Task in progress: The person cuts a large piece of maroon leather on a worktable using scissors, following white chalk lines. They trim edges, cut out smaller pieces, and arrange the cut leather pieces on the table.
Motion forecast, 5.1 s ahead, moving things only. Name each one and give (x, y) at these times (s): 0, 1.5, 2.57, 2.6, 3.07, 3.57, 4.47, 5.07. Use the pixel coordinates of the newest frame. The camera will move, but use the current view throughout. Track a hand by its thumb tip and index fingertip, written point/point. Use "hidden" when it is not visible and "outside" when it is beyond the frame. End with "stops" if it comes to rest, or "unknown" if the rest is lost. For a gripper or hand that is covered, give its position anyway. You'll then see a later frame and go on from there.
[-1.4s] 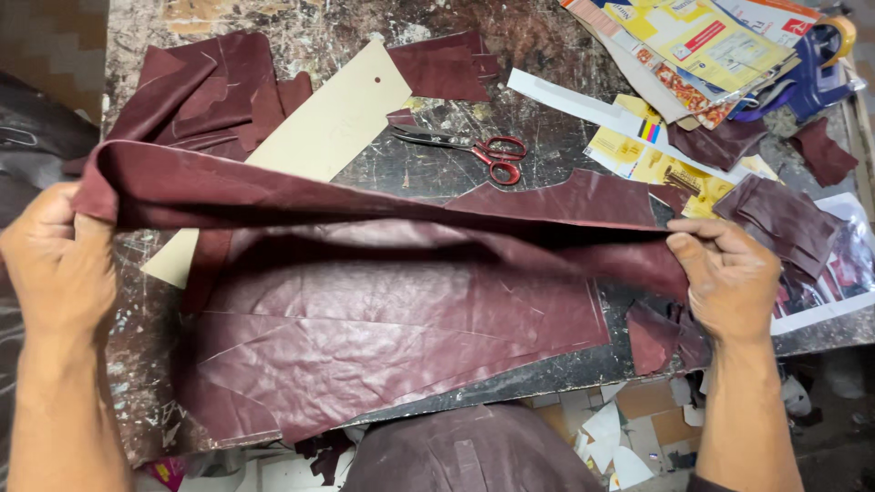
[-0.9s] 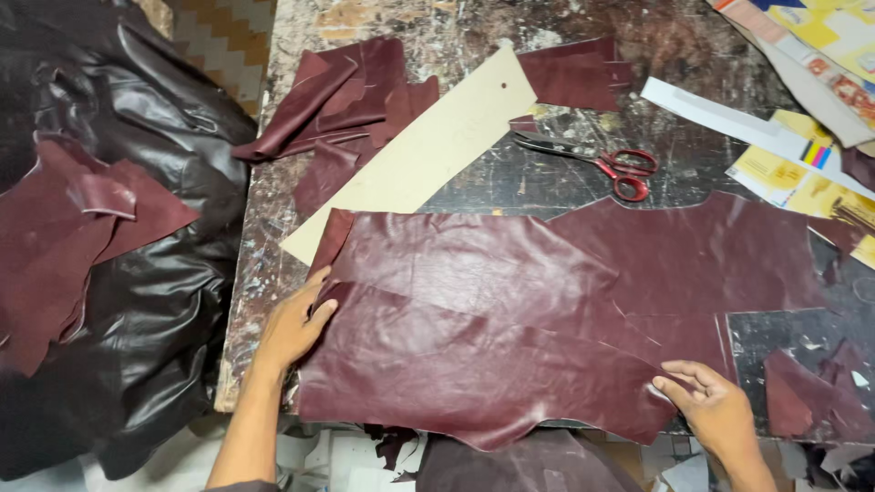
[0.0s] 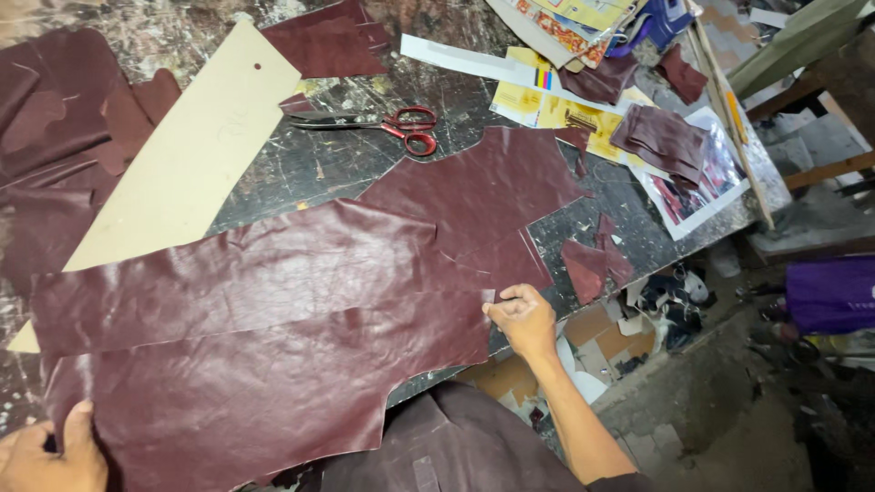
long maroon leather panel: (267, 390) (292, 378) (287, 310) (284, 309) (270, 317) (83, 323) stops
wide maroon leather panel: (48, 109) (48, 109) (48, 109) (48, 109) outside outside (255, 200) (356, 287)
left hand: (89, 386)/(60, 408) (310, 360)/(276, 321) (17, 306)/outside (19, 302)/outside outside outside (28, 348)/outside (215, 401)/(187, 409)
right hand: (485, 306)/(500, 296) (418, 269)/(410, 258) (409, 232)/(435, 215) (406, 236)/(438, 213) (418, 238)/(439, 215) (300, 222)/(315, 132) (440, 154)/(428, 133) (492, 202)/(502, 189)

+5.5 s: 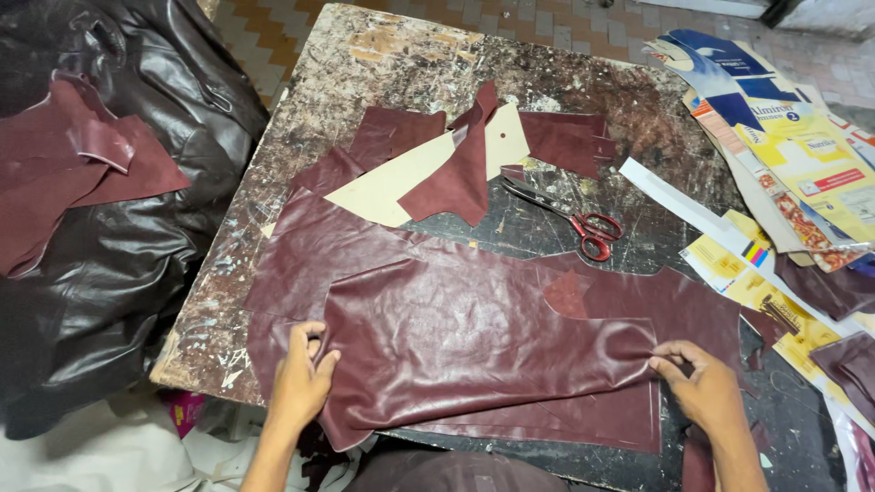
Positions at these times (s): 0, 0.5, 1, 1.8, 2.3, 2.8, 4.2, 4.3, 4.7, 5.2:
long maroon leather panel: (308, 260) (308, 260) (308, 260) (308, 260) (308, 260) (411, 302) (406, 310) (405, 306) stops
wide maroon leather panel: (472, 348) (537, 340) (516, 365) (513, 363) (639, 369) stops
left hand: (334, 351)/(317, 325) (368, 319)/(359, 277) (398, 354)/(378, 317) (445, 335)/(438, 312) (477, 354)/(484, 326) (485, 344)/(487, 333) (495, 377)/(497, 346) (498, 373)/(499, 338) (499, 375)/(511, 342) (501, 368)/(505, 345)
right hand: (659, 357)/(665, 344) (766, 331)/(771, 326) (612, 340)/(624, 314) (585, 352)/(590, 337) (701, 409)/(740, 402) (669, 426)/(713, 411) (654, 425)/(693, 411) (630, 405)/(653, 392) (521, 346)/(531, 317) (521, 353)/(536, 316)

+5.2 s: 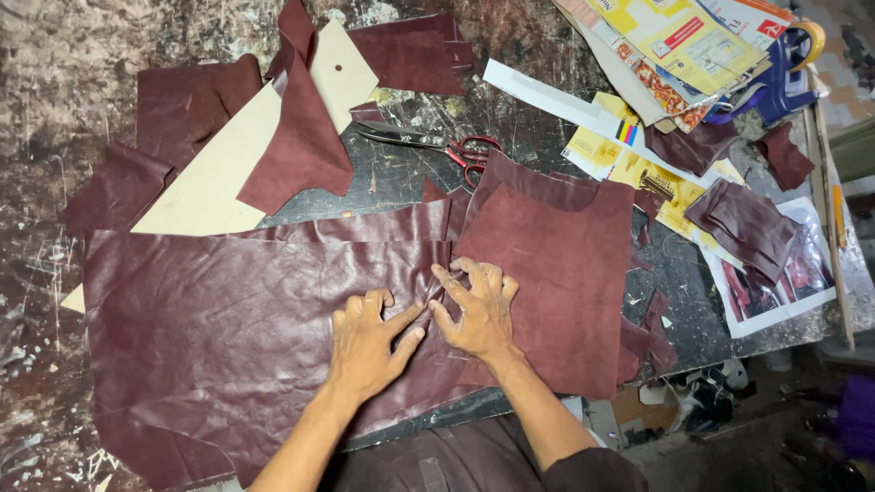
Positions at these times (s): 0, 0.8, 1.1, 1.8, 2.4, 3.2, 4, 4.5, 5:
long maroon leather panel: (273, 321) (322, 287) (343, 248) (331, 332) (351, 338) (349, 327) (350, 332) (339, 329) (333, 332)
left hand: (416, 335)/(413, 308) (315, 332)/(317, 287) (214, 317)/(210, 268) (315, 458)/(318, 439) (287, 425)/(265, 409) (369, 384)/(349, 314) (362, 326)/(373, 283) (357, 267)/(374, 236) (358, 267)/(374, 235)
right hand: (432, 310)/(435, 268) (427, 299)/(418, 275) (511, 184)/(487, 168) (452, 264)/(448, 250) (408, 239)/(415, 221) (362, 221)/(383, 225) (375, 220)/(394, 227) (368, 351)/(363, 325) (369, 348)/(360, 316)

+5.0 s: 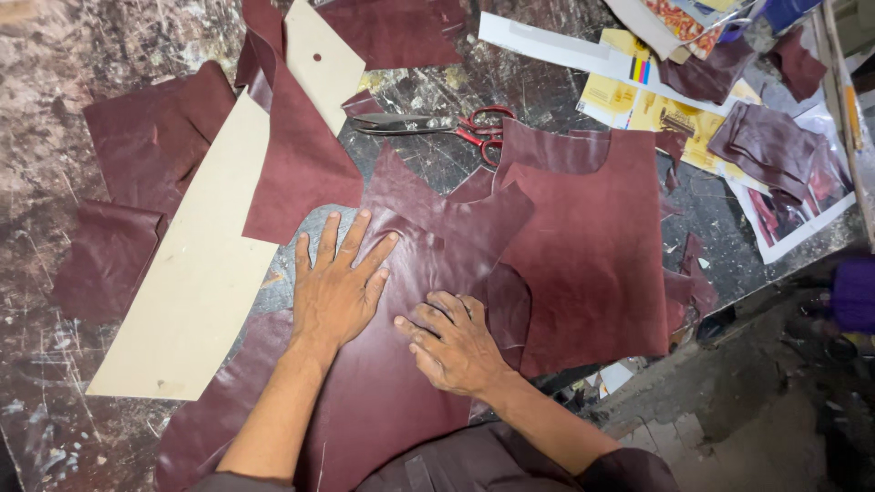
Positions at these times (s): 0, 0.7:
left hand: (385, 272)/(394, 234) (439, 430)/(416, 367)
right hand: (416, 352)/(400, 323) (435, 325)/(431, 313)

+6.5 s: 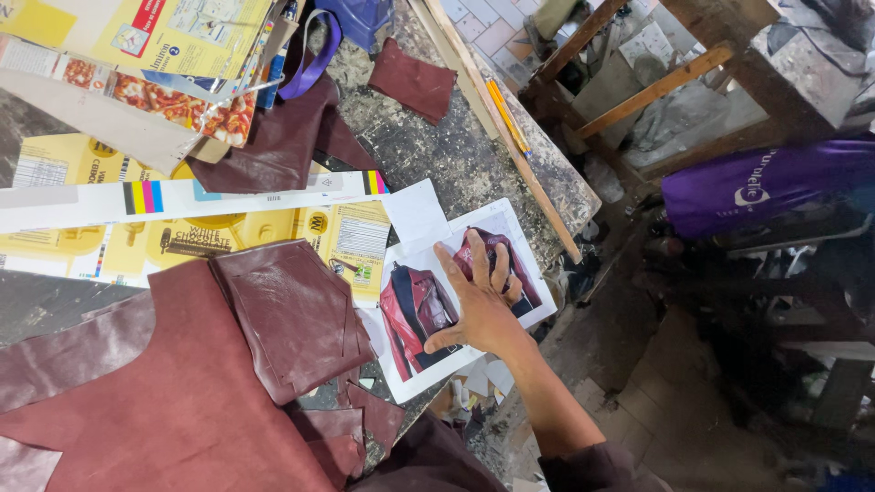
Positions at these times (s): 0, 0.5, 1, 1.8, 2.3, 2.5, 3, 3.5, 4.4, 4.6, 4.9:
printed photo of red jackets: (458, 298) (436, 290) (439, 288) stops
right hand: (428, 362)/(439, 253) (423, 324)/(437, 229) (354, 334)/(350, 298) outside outside outside outside outside outside outside outside

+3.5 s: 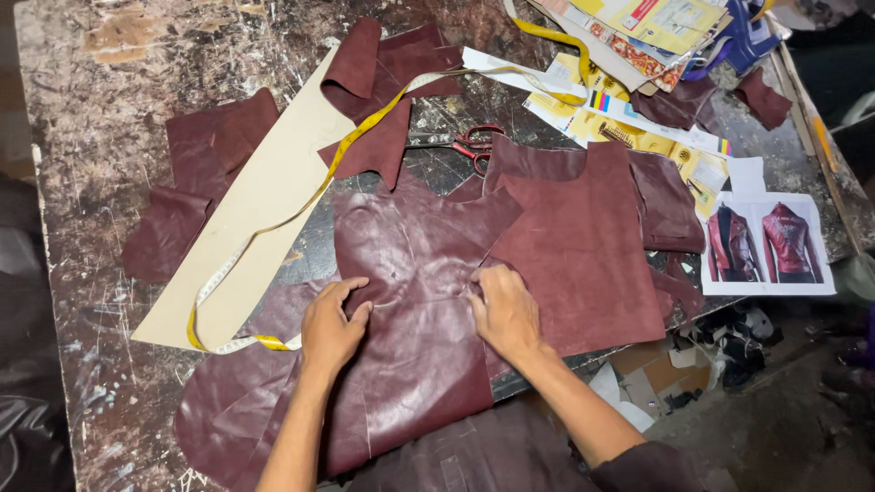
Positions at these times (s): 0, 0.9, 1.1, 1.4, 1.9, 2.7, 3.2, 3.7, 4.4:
long maroon leather panel: (410, 328) (391, 321) (400, 326) (405, 334) stops
left hand: (373, 298)/(367, 273) (363, 249)/(363, 235) (367, 278)/(369, 254) (353, 270)/(355, 268) (360, 280)/(359, 250) (361, 291)/(364, 272) (359, 288)/(362, 277) (384, 288)/(377, 265) (380, 289)/(374, 259)
right hand: (466, 301)/(472, 286) (404, 316)/(400, 281) (414, 295)/(418, 271) (416, 292)/(417, 273) (417, 275)/(419, 272) (404, 294)/(403, 271) (400, 291)/(403, 276) (402, 290)/(404, 268) (403, 290)/(407, 256)

